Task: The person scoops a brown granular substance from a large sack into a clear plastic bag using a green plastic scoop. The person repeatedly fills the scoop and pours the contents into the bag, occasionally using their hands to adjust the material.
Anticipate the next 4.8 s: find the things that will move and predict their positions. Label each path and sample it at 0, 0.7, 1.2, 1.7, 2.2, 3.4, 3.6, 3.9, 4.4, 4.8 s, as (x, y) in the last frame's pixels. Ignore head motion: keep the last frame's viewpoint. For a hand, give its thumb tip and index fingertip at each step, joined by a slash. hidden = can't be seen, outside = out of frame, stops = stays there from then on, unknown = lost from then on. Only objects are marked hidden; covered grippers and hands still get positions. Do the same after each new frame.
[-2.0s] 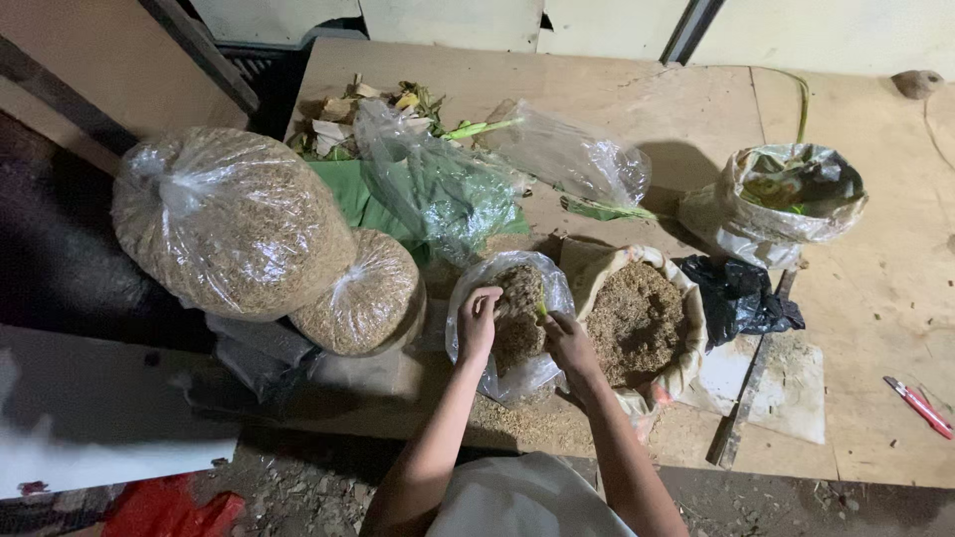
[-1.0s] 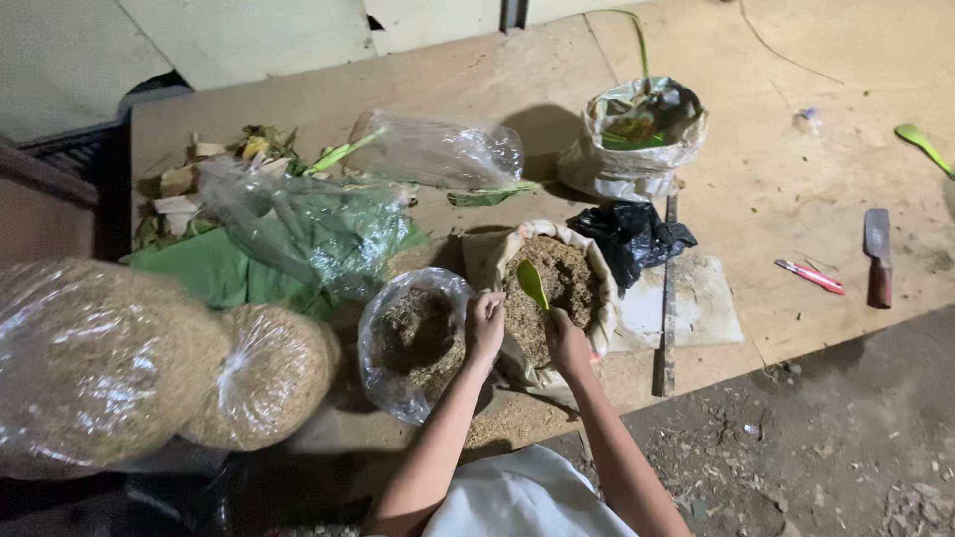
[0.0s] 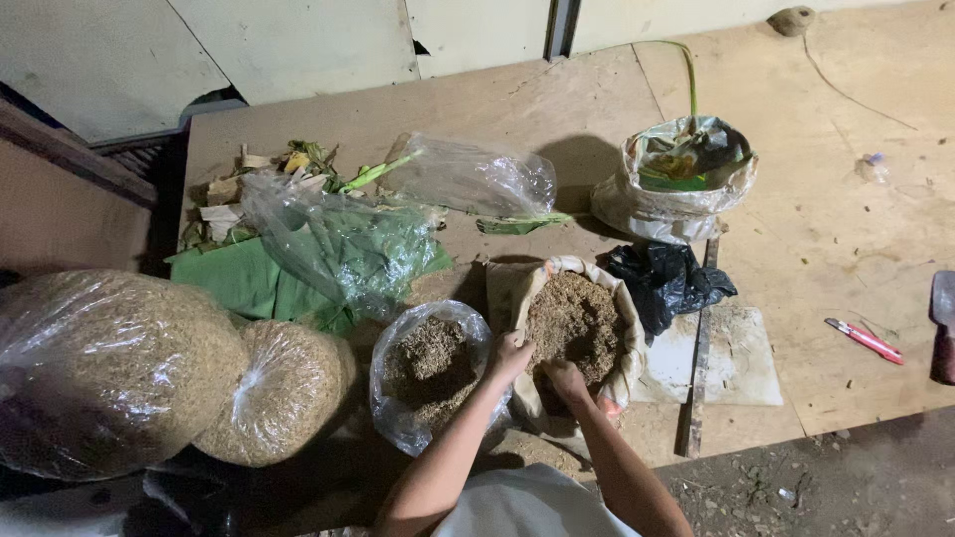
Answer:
green plastic scoop: (578, 346) (571, 349) (556, 338) (463, 355) (446, 336) (457, 339) (464, 338) (506, 308) (568, 311) (563, 312)
left hand: (532, 342)/(522, 329) (504, 325)/(509, 316) (458, 332)/(468, 328) (401, 354)/(407, 347) (440, 383)/(427, 355) (433, 363)/(424, 338) (435, 357)/(432, 344) (475, 329)/(472, 327) (540, 336)/(518, 298) (548, 332)/(520, 294)
right hand: (536, 354)/(540, 354) (571, 353)/(566, 355) (557, 347)/(554, 362) (477, 364)/(477, 364) (479, 368)/(467, 338) (471, 368)/(475, 352) (479, 360)/(485, 356) (521, 343)/(523, 337) (578, 349)/(581, 323) (570, 348)/(572, 351)

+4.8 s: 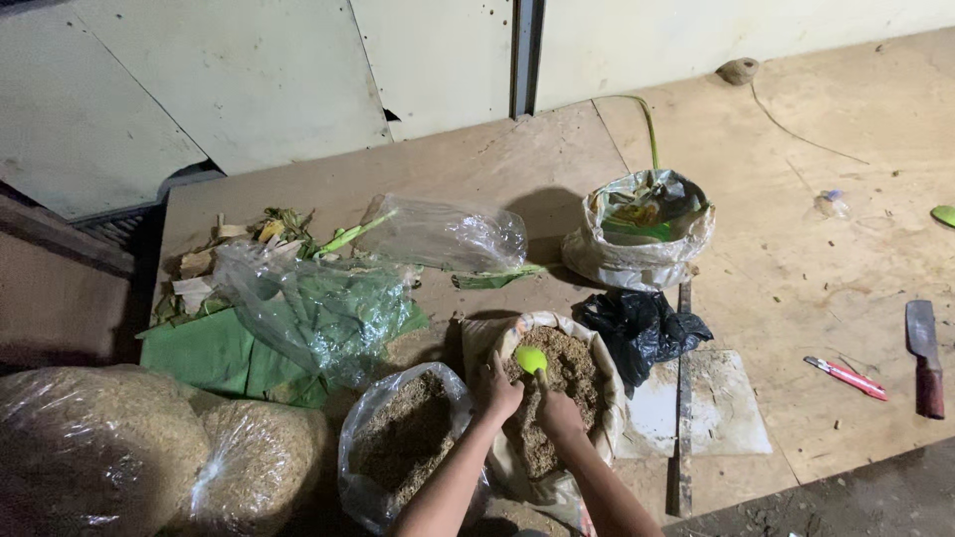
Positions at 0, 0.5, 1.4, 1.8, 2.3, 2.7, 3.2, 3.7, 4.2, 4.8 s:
green plastic scoop: (533, 362) (528, 382) (526, 392) (525, 397) (522, 382) (446, 394) (404, 390) (537, 373) (562, 394) (527, 418)
left hand: (519, 384)/(488, 346) (501, 379)/(478, 357) (494, 373)/(484, 361) (500, 373)/(486, 354) (428, 377)/(436, 380) (381, 398)/(391, 405) (375, 409)/(381, 407) (486, 405)/(487, 394) (516, 468)/(501, 481) (511, 455)/(507, 453)
right hand: (542, 399)/(545, 402) (547, 397)/(536, 387) (515, 416)/(513, 418) (528, 404)/(529, 403) (527, 395)/(525, 400) (462, 407)/(464, 411) (434, 426)/(437, 406) (545, 412)/(551, 400) (568, 420)/(575, 419) (533, 428)/(536, 435)

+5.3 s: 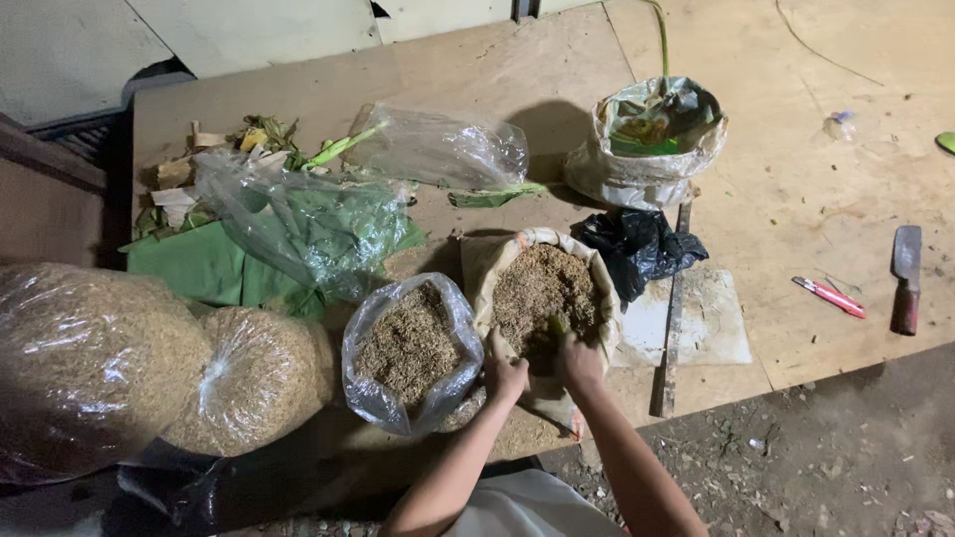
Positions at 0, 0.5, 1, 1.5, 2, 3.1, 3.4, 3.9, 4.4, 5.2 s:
green plastic scoop: (558, 327) (560, 322) (562, 318) (565, 313) (495, 312) (542, 305) (559, 315) (537, 336) (531, 327) (519, 309)
left hand: (521, 364)/(494, 328) (530, 364)/(516, 331) (525, 357)/(506, 320) (515, 348)/(513, 332) (427, 340)/(427, 327) (520, 375)/(509, 365) (513, 342)/(479, 323) (522, 340)/(486, 335) (513, 339)/(475, 329) (422, 330)/(428, 323)
right hand: (567, 353)/(573, 347) (539, 350)/(535, 357) (535, 351)/(536, 347) (572, 328)/(570, 328) (514, 330)/(513, 335) (549, 336)/(552, 336) (570, 341)/(572, 335) (539, 343)/(538, 350) (521, 338)/(515, 339) (527, 320)/(523, 322)

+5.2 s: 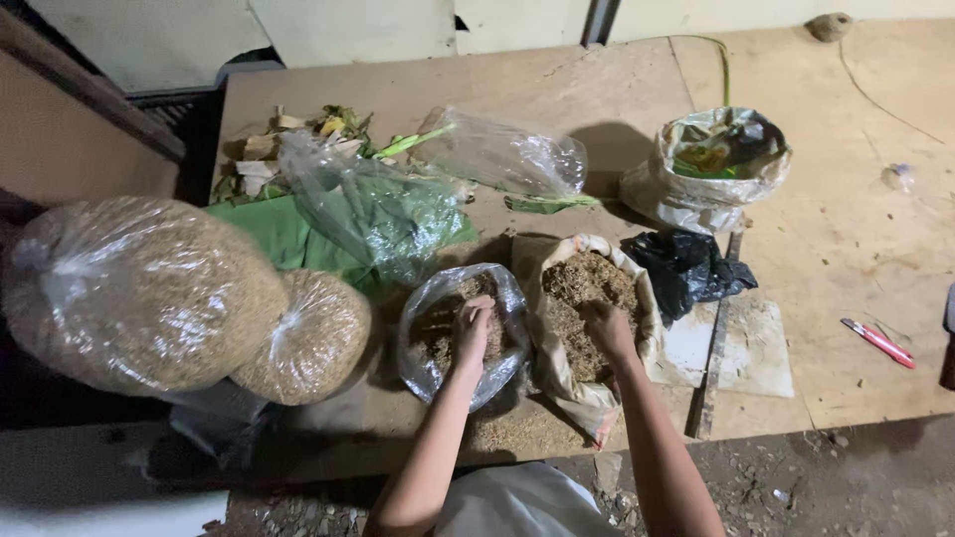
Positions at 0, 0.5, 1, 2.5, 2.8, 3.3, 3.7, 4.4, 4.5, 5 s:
green plastic scoop: (577, 297) (488, 305) (508, 280) hidden hidden (605, 319) (580, 306) (481, 294) (509, 286) (612, 317)
left hand: (488, 304)/(491, 298) (432, 317)/(437, 310) (453, 311)/(458, 308) (577, 307)/(574, 304) (567, 305)/(562, 298) (551, 301)/(553, 295) (512, 301)/(518, 295) (453, 314)/(433, 297) (468, 311)/(442, 292) (567, 309)/(541, 272)
right hand: (585, 307)/(579, 310) (507, 321)/(501, 326) (529, 313)/(530, 295) (567, 328)/(564, 334) (574, 332)/(570, 332) (606, 322)/(597, 320) (591, 322)/(582, 320) (510, 327)/(508, 321) (527, 325)/(529, 317) (621, 345)/(621, 338)

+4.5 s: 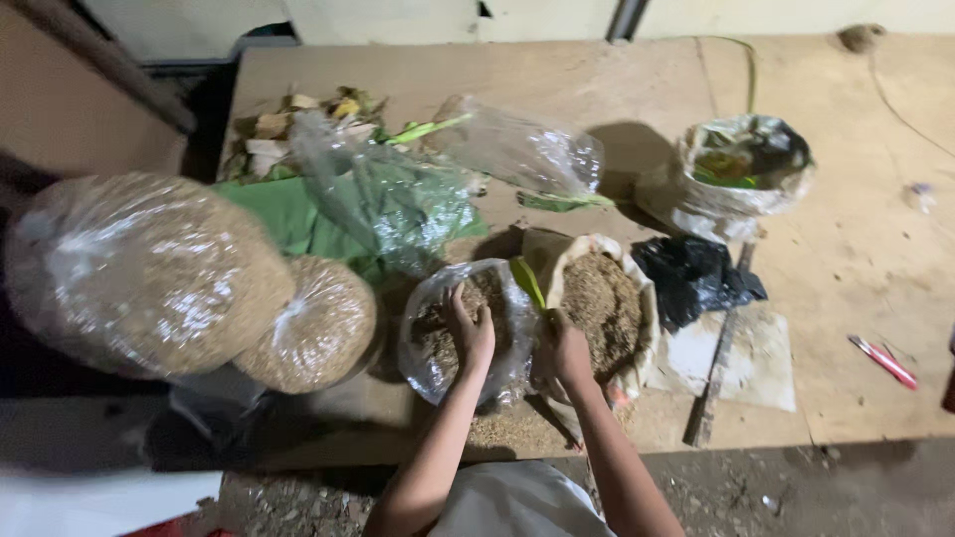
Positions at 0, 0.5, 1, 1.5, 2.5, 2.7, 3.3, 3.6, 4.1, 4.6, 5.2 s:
green plastic scoop: (528, 283) (628, 323) (606, 325) (591, 315) (556, 290) (512, 300) (508, 294) (532, 287) (544, 268) (482, 307) (527, 288)
left hand: (484, 305)/(460, 283) (585, 311)/(562, 271) (567, 317)/(551, 285) (571, 327)/(558, 298) (494, 294)/(497, 282) (472, 301)/(471, 290) (482, 346)/(480, 307) (497, 335)/(493, 309) (497, 326)/(504, 308) (482, 343)/(486, 312) (498, 318)/(497, 302)
right hand: (544, 325)/(546, 316) (635, 352)/(636, 344) (608, 342)/(610, 352) (585, 330)/(575, 336) (578, 315)/(574, 324) (531, 320)/(530, 322) (527, 326)/(537, 316) (534, 328)/(535, 323) (552, 302)/(555, 296) (508, 327)/(512, 331) (551, 324)/(550, 316)

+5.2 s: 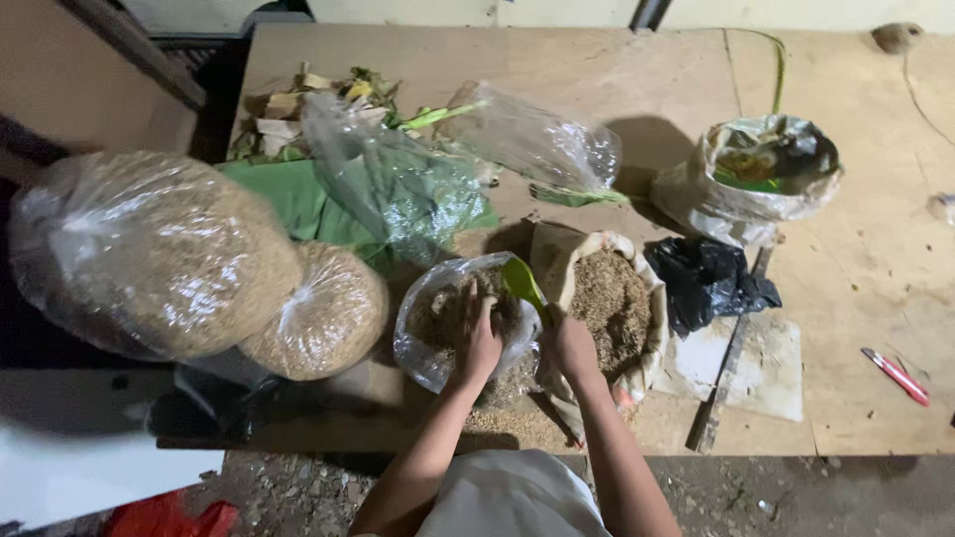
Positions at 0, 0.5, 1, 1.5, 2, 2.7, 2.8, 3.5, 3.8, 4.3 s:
green plastic scoop: (524, 285) (615, 274) (590, 284) (590, 308) (597, 344) (605, 330) (606, 328) (615, 311) (604, 294) (501, 288)
left hand: (493, 315)/(493, 299) (587, 308)/(587, 274) (578, 323)/(548, 284) (565, 321)/(546, 286) (562, 323)/(546, 292) (565, 317)/(551, 286) (565, 320)/(549, 288) (583, 321)/(569, 282) (541, 300)/(550, 294) (421, 321)/(402, 302)
right hand: (547, 322)/(546, 313) (623, 306)/(624, 298) (602, 309)/(602, 314) (601, 321)/(593, 317) (591, 340)/(590, 346) (583, 341)/(581, 344) (583, 341)/(580, 348) (620, 325)/(613, 333) (609, 316)/(601, 320) (524, 317)/(529, 314)

